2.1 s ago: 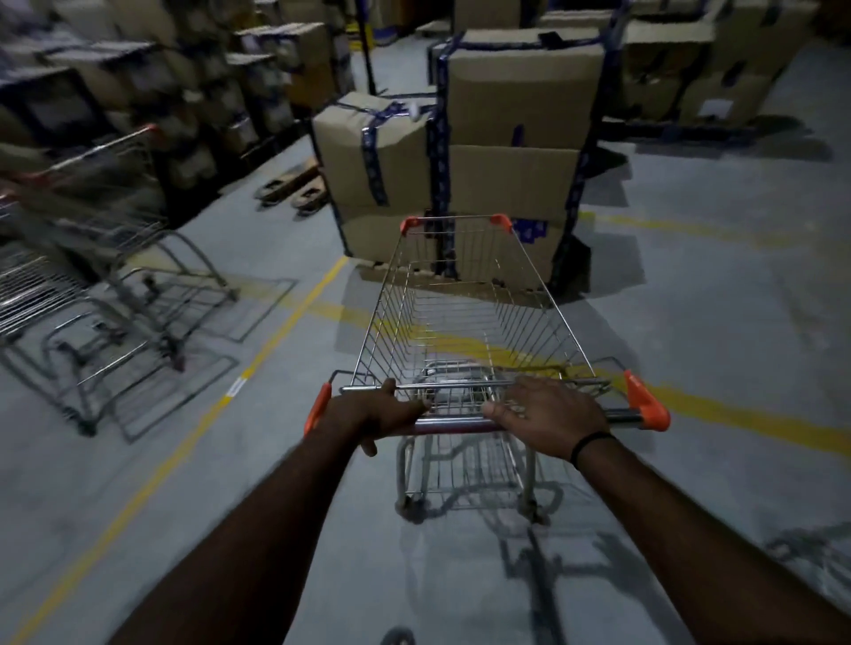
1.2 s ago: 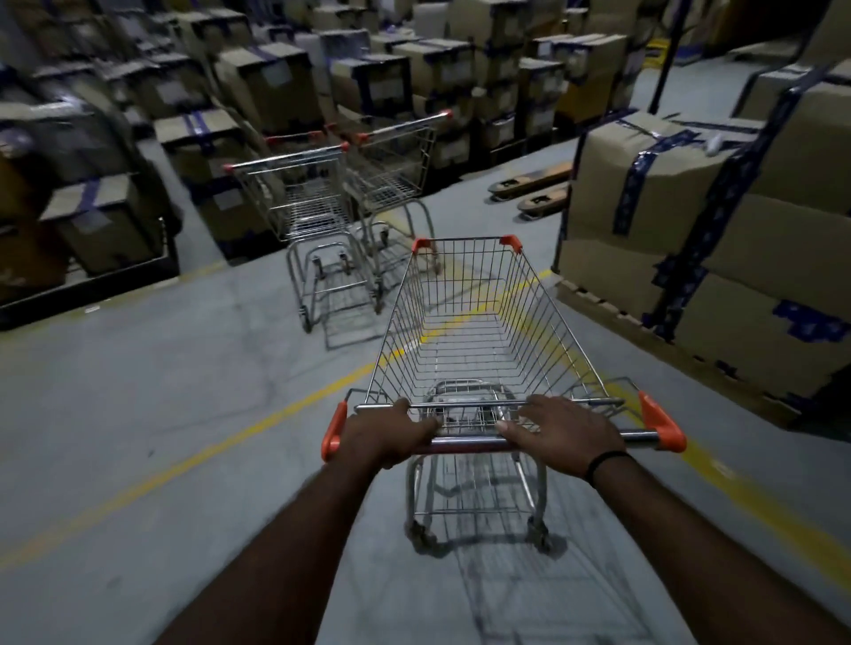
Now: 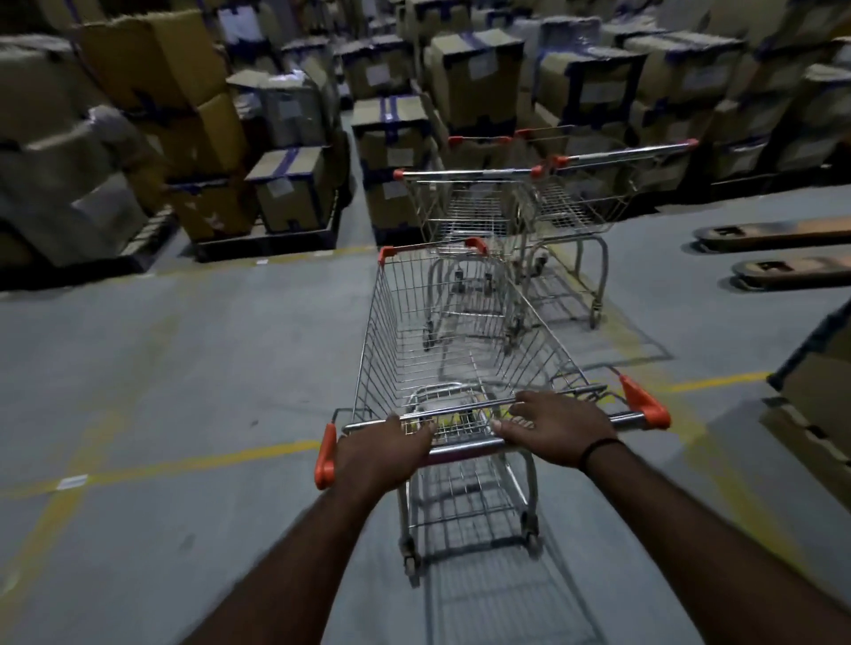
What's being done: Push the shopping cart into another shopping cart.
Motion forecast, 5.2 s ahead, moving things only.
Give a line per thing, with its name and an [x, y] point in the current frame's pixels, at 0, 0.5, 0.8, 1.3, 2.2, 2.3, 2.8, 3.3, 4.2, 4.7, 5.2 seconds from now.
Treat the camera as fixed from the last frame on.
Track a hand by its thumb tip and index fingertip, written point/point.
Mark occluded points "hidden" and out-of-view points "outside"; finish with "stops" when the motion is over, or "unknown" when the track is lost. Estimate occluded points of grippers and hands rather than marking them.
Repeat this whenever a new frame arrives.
metal shopping cart with orange corners: [452, 366] [419, 290] [377, 254] [340, 208] [349, 163] [346, 161] [328, 151] [316, 153] [334, 164] hidden hidden
left hand: [433, 422]/[397, 418] [402, 348]/[376, 367] [373, 303]/[352, 324] [335, 252]/[318, 271] [323, 203]/[310, 212] [323, 199]/[310, 208] [318, 194]/[305, 202] [317, 193]/[310, 203] [453, 187]/[456, 186] [574, 277]/[602, 259] [733, 441]/[812, 436]
right hand: [493, 423]/[508, 417] [453, 330]/[462, 333] [414, 288]/[431, 302] [371, 243]/[388, 257] [357, 189]/[368, 203] [355, 186]/[366, 201] [344, 174]/[359, 195] [347, 181]/[362, 198] [458, 182]/[477, 183] [584, 267]/[626, 274] [747, 445]/[830, 495]

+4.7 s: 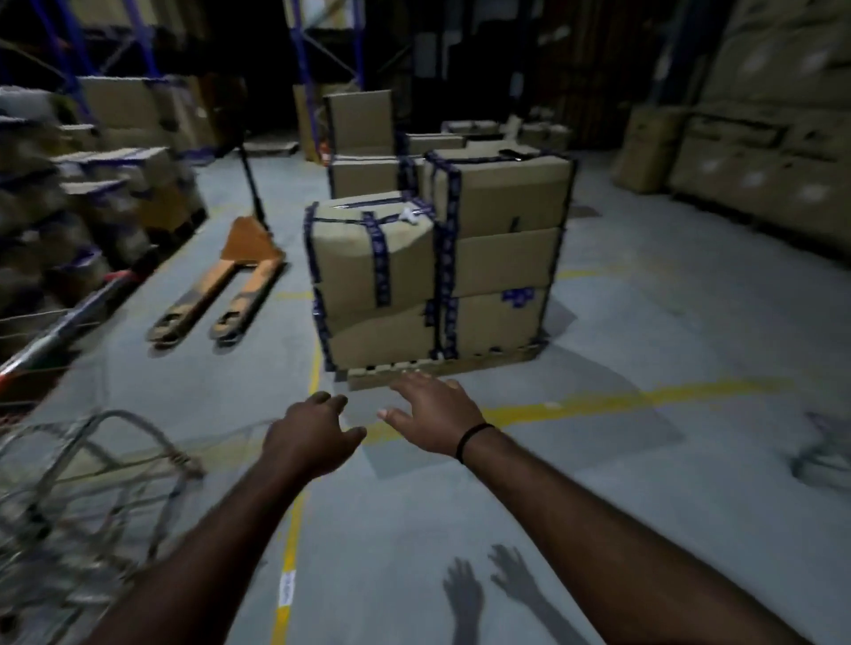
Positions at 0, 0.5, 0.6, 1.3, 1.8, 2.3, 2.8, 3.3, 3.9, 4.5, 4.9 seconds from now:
left hand: [368, 424]/[343, 391] [561, 381]/[547, 348] [587, 369]/[575, 338] [768, 371]/[768, 349] outside outside outside outside outside outside outside
right hand: [381, 405]/[393, 377] [576, 375]/[593, 357] [602, 365]/[622, 350] [783, 369]/[822, 369] outside outside outside outside outside outside outside

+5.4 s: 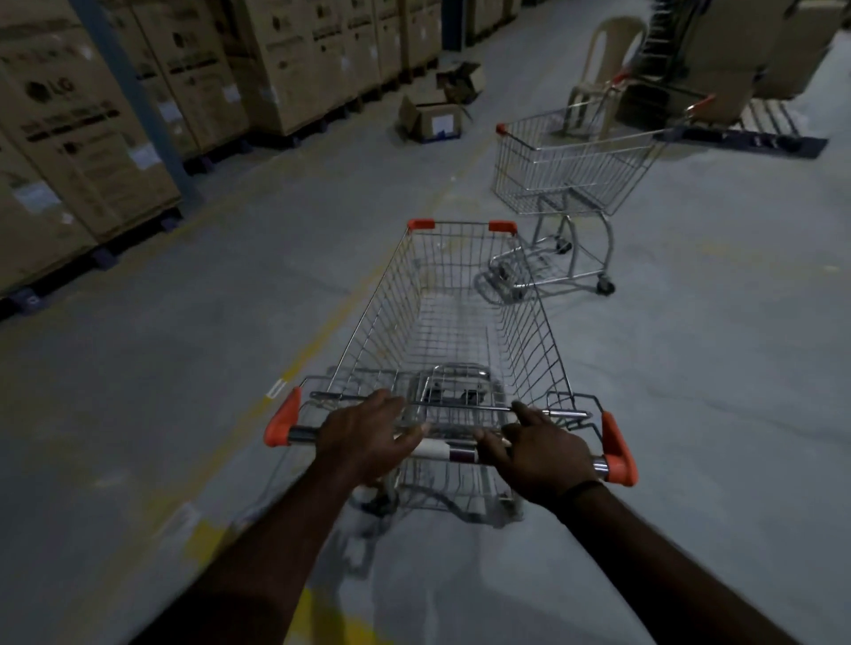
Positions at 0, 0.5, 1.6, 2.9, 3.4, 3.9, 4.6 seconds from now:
metal shopping cart with white handle label: [452, 352] [516, 371] [776, 417] outside outside outside outside
left hand: [425, 423]/[405, 397] [459, 435]/[447, 405] [780, 458]/[731, 427] outside outside outside outside
right hand: [479, 430]/[499, 432] [511, 458]/[536, 477] outside outside outside outside outside

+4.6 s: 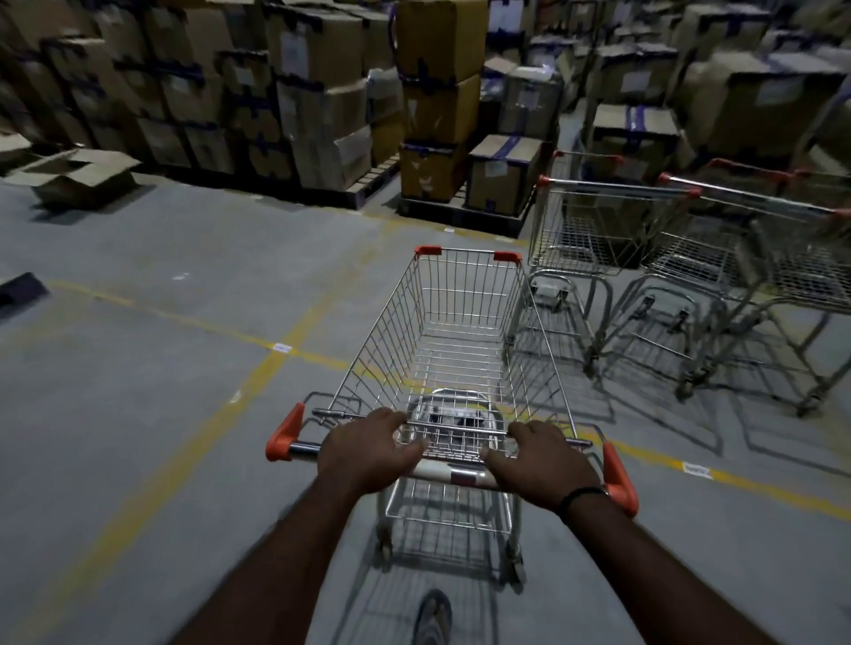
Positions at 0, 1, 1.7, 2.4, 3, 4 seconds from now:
metal shopping cart with white handle label: [456, 375] [422, 229] [420, 185] [445, 159] [437, 153] hidden
left hand: [428, 438]/[407, 411] [395, 257]/[388, 254] [397, 203]/[395, 204] [425, 177]/[419, 180] [414, 167]/[412, 166] [175, 213]/[150, 211]
right hand: [486, 449]/[506, 436] [428, 259]/[447, 271] [421, 207]/[440, 218] [450, 183]/[463, 189] [427, 167]/[438, 169] [172, 194]/[160, 183]

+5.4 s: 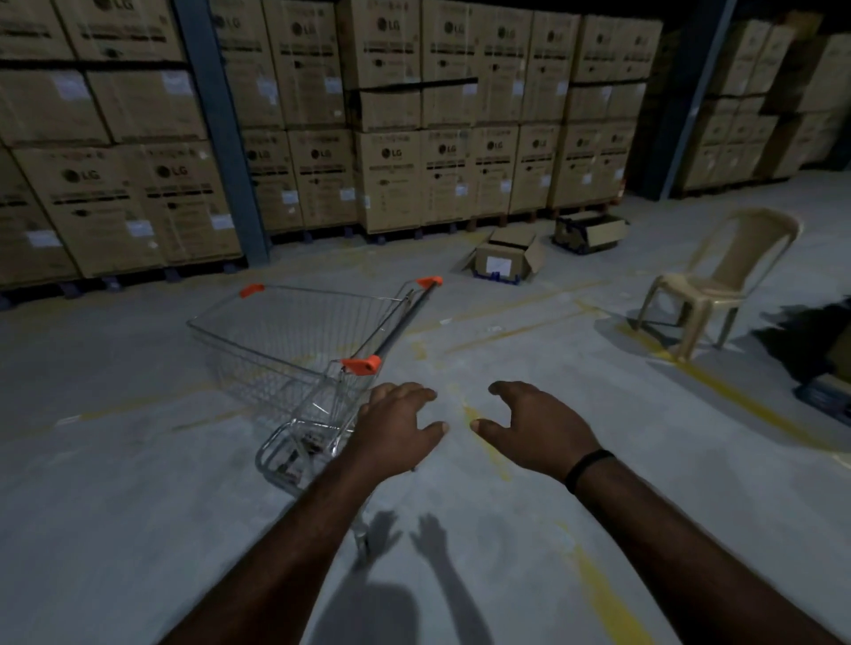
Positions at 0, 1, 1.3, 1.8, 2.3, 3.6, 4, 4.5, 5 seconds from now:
metal shopping cart missing one orange corner: [319, 366] [319, 366] [321, 365] [302, 378] [306, 377] [394, 454] [478, 472] [596, 508] [732, 606]
left hand: [446, 422]/[431, 391] [421, 313]/[405, 306] [389, 312]/[368, 330] [373, 340]/[360, 358] [391, 330]/[375, 350] [486, 337]/[490, 364] [528, 343]/[538, 369] [602, 370]/[614, 398] [705, 431]/[710, 445]
right hand: [471, 418]/[491, 379] [434, 301]/[431, 284] [396, 298]/[396, 296] [387, 321]/[383, 326] [399, 315]/[393, 321] [462, 322]/[447, 336] [493, 340]/[479, 353] [559, 375]/[548, 396] [613, 449]/[600, 478]

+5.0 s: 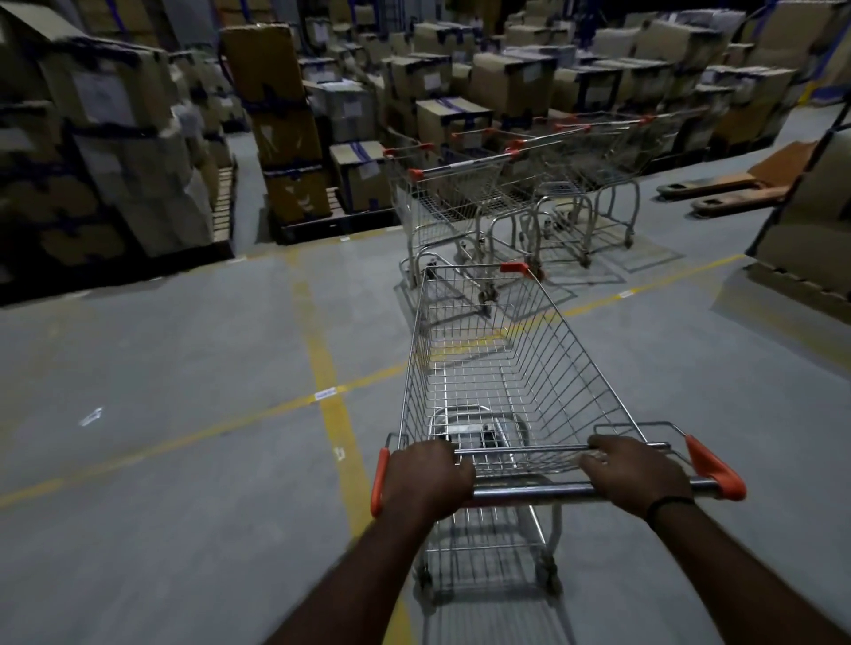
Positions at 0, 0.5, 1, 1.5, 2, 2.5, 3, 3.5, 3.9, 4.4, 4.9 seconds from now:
metal shopping cart missing one orange corner: [485, 386] [451, 317] [427, 260] [387, 219] [376, 193] [373, 181] [359, 177] stops
left hand: [467, 459]/[448, 472] [435, 362]/[419, 379] [414, 294]/[405, 308] [383, 240]/[375, 255] [360, 212]/[355, 222] [356, 196]/[351, 205] [346, 189]/[342, 199] [358, 174]/[349, 172] [393, 138]/[384, 124] [472, 125]/[468, 111] [560, 134]/[560, 122]
right hand: [577, 452]/[585, 437] [515, 352]/[521, 347] [479, 282]/[485, 287] [434, 231]/[438, 234] [407, 201]/[417, 211] [397, 184]/[407, 197] [390, 176]/[397, 189] [390, 168]/[392, 168] [409, 140]/[412, 129] [477, 122]/[485, 110] [567, 125]/[577, 112]

